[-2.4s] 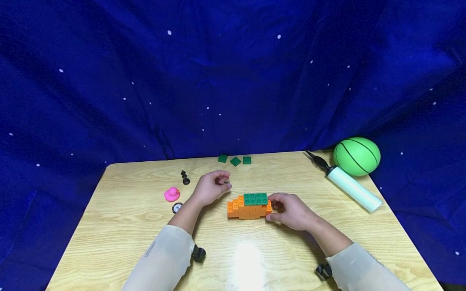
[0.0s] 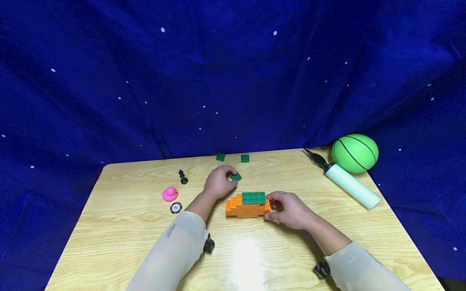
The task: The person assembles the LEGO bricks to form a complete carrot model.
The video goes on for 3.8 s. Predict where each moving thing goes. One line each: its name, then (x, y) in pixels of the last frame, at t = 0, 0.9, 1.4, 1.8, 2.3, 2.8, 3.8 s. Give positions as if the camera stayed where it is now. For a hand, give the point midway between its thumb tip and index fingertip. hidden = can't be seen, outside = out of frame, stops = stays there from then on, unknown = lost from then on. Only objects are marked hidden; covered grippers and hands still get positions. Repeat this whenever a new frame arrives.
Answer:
small green square LEGO brick: (236, 177) (230, 180) (228, 186) (228, 192) stops
left hand: (239, 177) (233, 180) (231, 188) (231, 195) (233, 197) (235, 197) (234, 191)
right hand: (265, 208) (265, 208) (263, 206) (261, 202) (258, 201) (258, 199) (257, 202)

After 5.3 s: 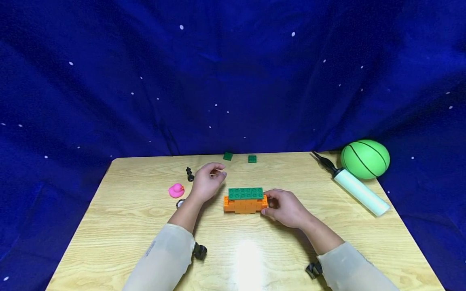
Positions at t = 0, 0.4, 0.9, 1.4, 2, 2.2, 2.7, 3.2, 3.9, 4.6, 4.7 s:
small green square LEGO brick: (228, 157) (228, 157) (228, 157) (228, 157) (229, 156) (227, 159) (224, 165) (224, 169) (225, 173) (226, 178) (226, 179)
left hand: (228, 170) (231, 167) (230, 161) (231, 158) (233, 158) (233, 161) (229, 166) (229, 168) (231, 172) (232, 177) (231, 177)

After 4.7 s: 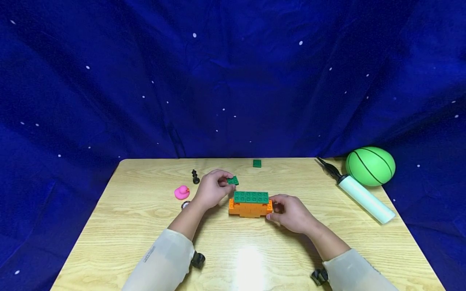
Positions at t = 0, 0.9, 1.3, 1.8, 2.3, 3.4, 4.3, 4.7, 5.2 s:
small green square LEGO brick: (233, 181) (230, 186) (234, 192) (234, 195) stops
left hand: (237, 180) (235, 185) (239, 192) (240, 195) (239, 195) (241, 196) (238, 199) (238, 205) (237, 205)

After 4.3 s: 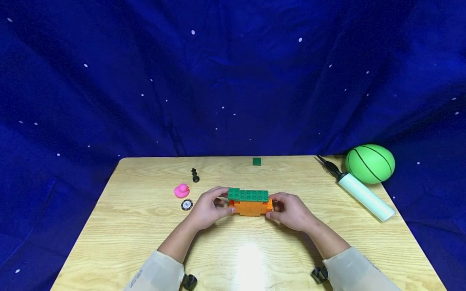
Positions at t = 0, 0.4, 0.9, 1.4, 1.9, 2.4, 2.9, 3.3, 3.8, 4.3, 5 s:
small green square LEGO brick: (257, 162) (257, 162) (257, 162) (257, 162) (257, 162) (257, 162) (257, 161) (258, 164) (265, 171) (269, 178) (274, 181)
right hand: (269, 204) (268, 203) (270, 203) (270, 193) (267, 182) (265, 172) (262, 164) (261, 167) (267, 173) (272, 178) (274, 179)

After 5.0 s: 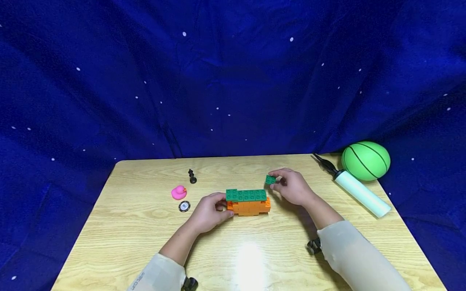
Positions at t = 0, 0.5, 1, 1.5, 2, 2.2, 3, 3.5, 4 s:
small green square LEGO brick: (270, 180) (271, 181) (270, 183) (267, 191) stops
right hand: (271, 178) (270, 179) (269, 181) (266, 187) (266, 190) (266, 190) (267, 192) (266, 190) (270, 203)

